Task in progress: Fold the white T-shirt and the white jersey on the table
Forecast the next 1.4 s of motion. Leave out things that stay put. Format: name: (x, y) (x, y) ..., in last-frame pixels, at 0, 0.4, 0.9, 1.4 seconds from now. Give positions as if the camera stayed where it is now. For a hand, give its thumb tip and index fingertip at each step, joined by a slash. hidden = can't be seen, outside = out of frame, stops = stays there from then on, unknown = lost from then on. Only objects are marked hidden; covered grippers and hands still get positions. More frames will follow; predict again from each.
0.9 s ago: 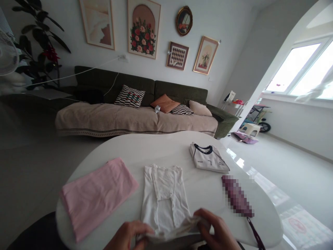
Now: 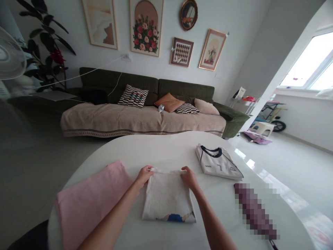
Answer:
right hand: (184, 175)/(182, 170) (174, 182)/(173, 173) unknown

